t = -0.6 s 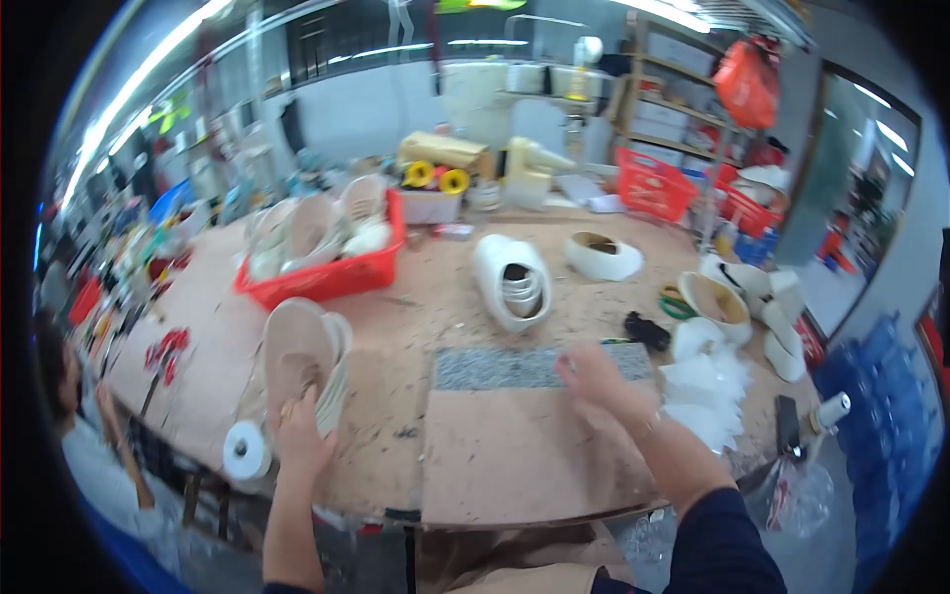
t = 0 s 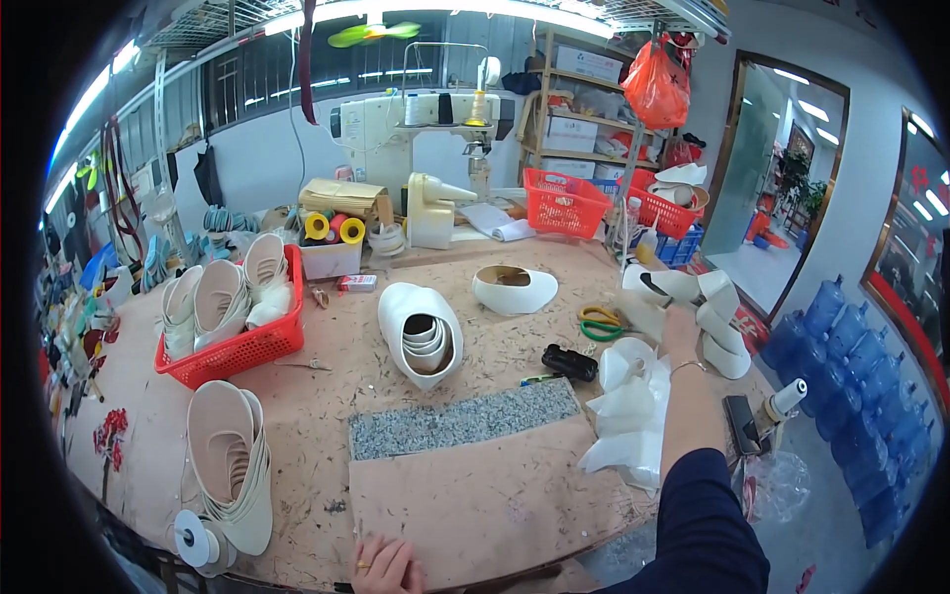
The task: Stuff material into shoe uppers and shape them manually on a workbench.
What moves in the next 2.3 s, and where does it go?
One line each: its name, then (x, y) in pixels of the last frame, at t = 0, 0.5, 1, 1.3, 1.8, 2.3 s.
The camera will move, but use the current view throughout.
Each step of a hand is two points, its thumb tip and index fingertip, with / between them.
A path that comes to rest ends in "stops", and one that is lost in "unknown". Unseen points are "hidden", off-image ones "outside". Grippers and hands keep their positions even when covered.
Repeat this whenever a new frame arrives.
white shoe upper with tan lining: (653, 309) (524, 458) (407, 459) (395, 462) stops
thin white stuffing sheet: (631, 389) (631, 389) (631, 389) (619, 392) (617, 406) (610, 419)
left hand: (400, 565)/(375, 535) (472, 486)/(445, 432) (486, 479)/(447, 428) (604, 400)/(589, 366) (625, 384)/(627, 382) (615, 396)/(619, 386)
right hand: (665, 314)/(666, 316) (514, 405)/(493, 397) (638, 395)/(653, 372) (630, 402)/(630, 379) (636, 389)/(641, 380) (621, 397)/(628, 385)

